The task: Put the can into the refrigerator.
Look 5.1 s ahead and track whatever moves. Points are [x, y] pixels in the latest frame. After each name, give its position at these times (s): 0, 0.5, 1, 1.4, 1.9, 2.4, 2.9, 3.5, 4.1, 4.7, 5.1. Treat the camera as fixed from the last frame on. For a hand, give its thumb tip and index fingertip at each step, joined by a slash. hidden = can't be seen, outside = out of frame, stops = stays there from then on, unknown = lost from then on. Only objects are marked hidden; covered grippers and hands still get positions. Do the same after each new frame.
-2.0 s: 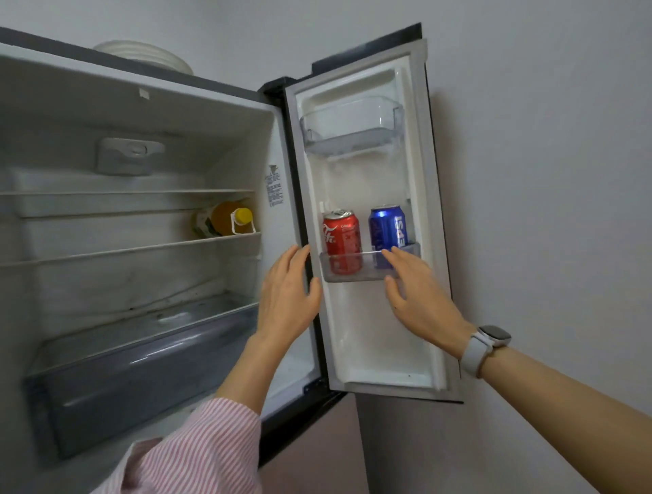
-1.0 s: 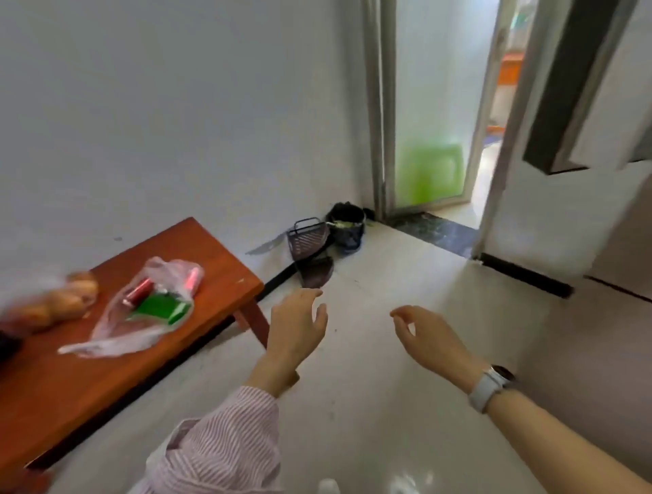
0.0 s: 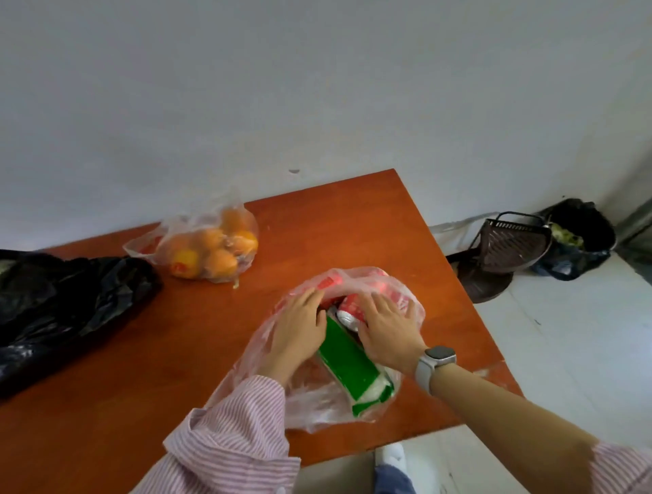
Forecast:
red cola can: [326, 286] [322, 278] [325, 277] [319, 284] [317, 282] [292, 261] [344, 225] outside hidden hidden hidden
red cola can: [354, 309] [354, 309] [354, 309] [354, 309] [347, 302] [343, 273] [419, 265] outside hidden hidden hidden
white plastic bag with red print: [321, 354] [349, 330] [349, 335] [345, 337] [339, 337] stops
left hand: [322, 304]/[323, 281] [339, 283]/[316, 251] [324, 270]/[318, 256] [318, 298]/[301, 264] [320, 300]/[301, 262] [296, 262]/[290, 258] [348, 226]/[349, 211] outside unknown
right hand: [361, 318]/[360, 289] [368, 266]/[358, 256] [375, 266]/[380, 271] [384, 265]/[384, 273] [346, 304]/[326, 280] [322, 262]/[336, 244] [390, 251]/[400, 243] unknown

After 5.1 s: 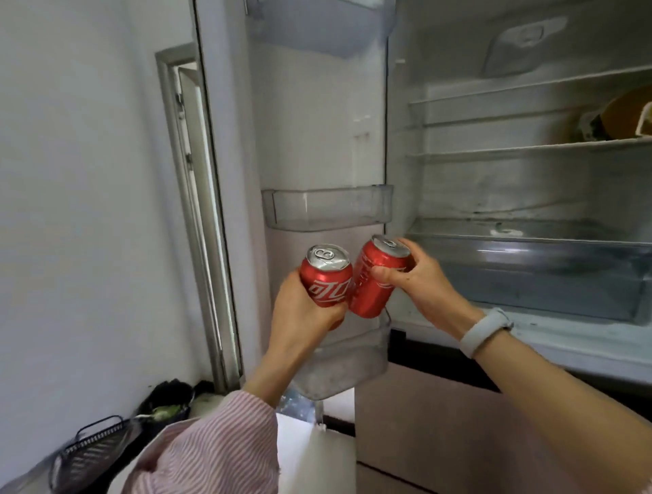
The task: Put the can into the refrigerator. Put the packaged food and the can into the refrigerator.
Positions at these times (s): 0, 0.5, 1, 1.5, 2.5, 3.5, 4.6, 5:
red cola can: [326, 279] [323, 323] [319, 332] [318, 332] hidden hidden hidden hidden
red cola can: [378, 277] [365, 321] [361, 322] [356, 318] hidden hidden hidden hidden
left hand: [346, 308]/[325, 279] [355, 330]/[321, 309] [343, 326]/[317, 305] [325, 322]/[308, 296] outside outside outside outside
right hand: [371, 275]/[381, 241] [357, 314]/[358, 289] [357, 317]/[353, 289] [352, 307]/[355, 274] outside outside outside outside

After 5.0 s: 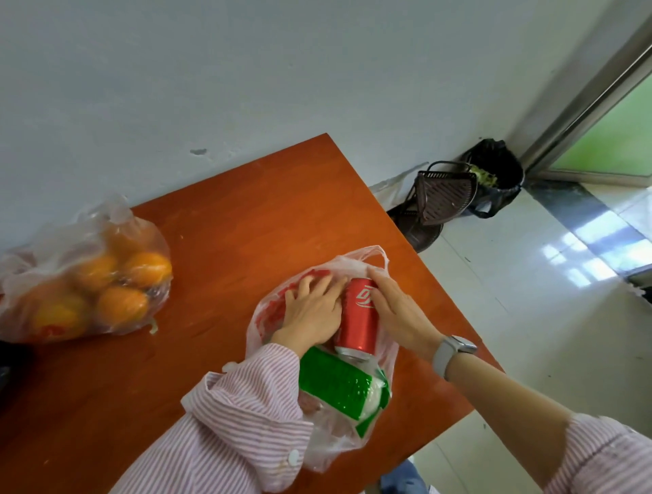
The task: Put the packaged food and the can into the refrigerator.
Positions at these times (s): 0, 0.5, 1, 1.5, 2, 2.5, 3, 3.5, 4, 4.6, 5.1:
red cola can: [359, 318] [359, 318] [357, 314] [396, 293] [635, 285] hidden hidden hidden hidden hidden hidden
green and white food packet: [339, 383] [339, 383] [333, 383] [327, 351] [486, 265] hidden hidden hidden hidden hidden hidden
left hand: [339, 293]/[346, 272] [334, 323]/[337, 306] [333, 396]/[332, 351] [337, 372]/[336, 330] [515, 211]/[478, 190] unknown
right hand: [367, 289]/[359, 268] [387, 316]/[384, 287] [336, 309]/[371, 271] [397, 280]/[399, 263] outside unknown

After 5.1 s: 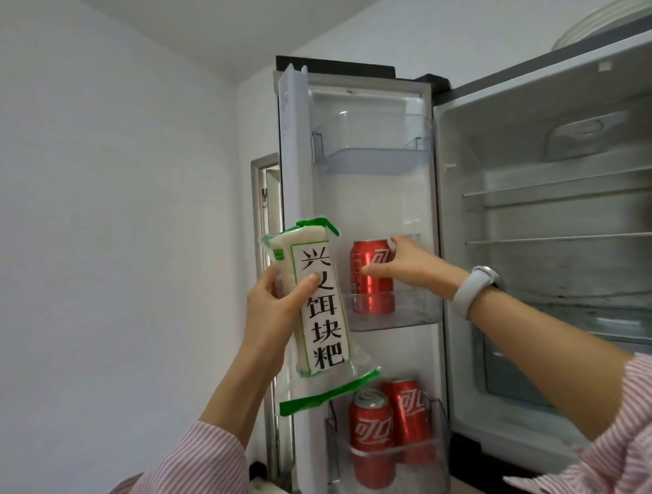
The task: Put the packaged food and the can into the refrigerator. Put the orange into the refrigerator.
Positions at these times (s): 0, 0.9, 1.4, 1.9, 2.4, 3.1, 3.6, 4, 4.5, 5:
green and white food packet: [316, 309] outside outside outside [651, 225] [650, 224] outside hidden hidden hidden
left hand: [317, 275]/[309, 264] [623, 287]/[589, 274] [582, 227]/[576, 214] [600, 227]/[594, 235] [596, 235]/[591, 245] [592, 249]/[586, 242] [606, 323]/[597, 306] outside outside outside
right hand: [360, 269]/[368, 251] outside outside outside [643, 224]/outside [643, 223]/[647, 237] outside outside outside outside

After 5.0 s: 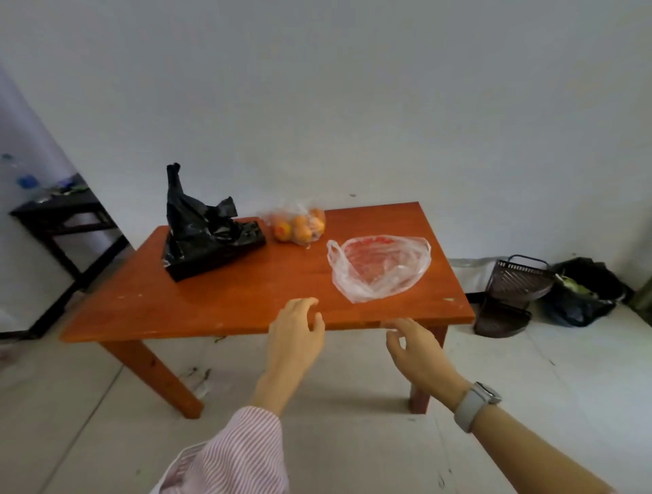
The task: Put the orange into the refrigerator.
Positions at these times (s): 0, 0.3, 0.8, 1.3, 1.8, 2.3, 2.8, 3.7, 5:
left hand: [317, 310]/[314, 295] [298, 248]/[295, 237] [282, 211]/[277, 204] [290, 230]/[296, 231] [285, 219]/[287, 220] [296, 237]/[284, 214] [285, 234]/[284, 223] [287, 230]/[282, 218] unknown
right hand: [387, 332]/[379, 323] [351, 255]/[344, 250] [313, 202]/[309, 192] [310, 226]/[305, 229] [306, 217]/[305, 218] [300, 233]/[311, 209] [319, 218]/[315, 212] [296, 241]/[304, 230] unknown

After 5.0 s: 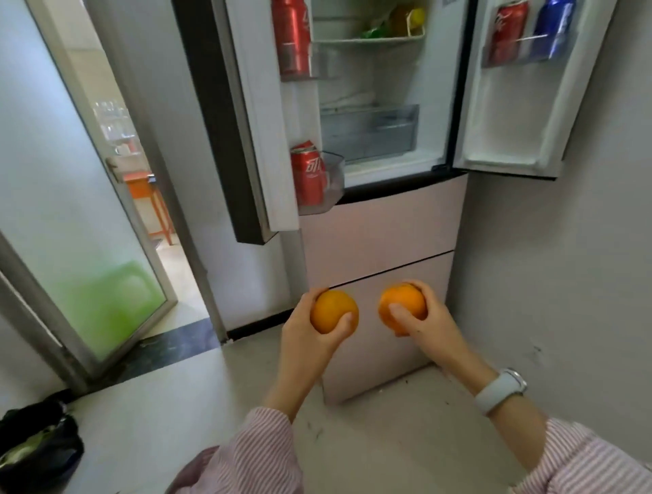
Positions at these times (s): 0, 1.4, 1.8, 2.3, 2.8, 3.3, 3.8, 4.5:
yellowish orange: [334, 312] [362, 114] [339, 104] [345, 87] [349, 78] [348, 74] [359, 61] [368, 130]
bright orange: [402, 307] [376, 113] [354, 105] [362, 90] [367, 83] [366, 79] [377, 67] [390, 132]
clear plastic fridge drawer: [369, 133] [369, 133] [368, 129] [374, 133] [378, 138] [381, 147] stops
left hand: [352, 314]/[329, 283] [379, 125]/[366, 111] [360, 115]/[343, 102] [368, 102]/[350, 88] [374, 95]/[355, 78] [374, 88]/[355, 73] [380, 78]/[366, 59] [369, 142]/[368, 134]
right hand: [386, 304]/[398, 279] [388, 116]/[384, 115] [370, 117]/[370, 114] [383, 112]/[383, 115] [386, 107]/[385, 106] [391, 101]/[391, 104] [379, 61]/[378, 61] [386, 141]/[377, 140]

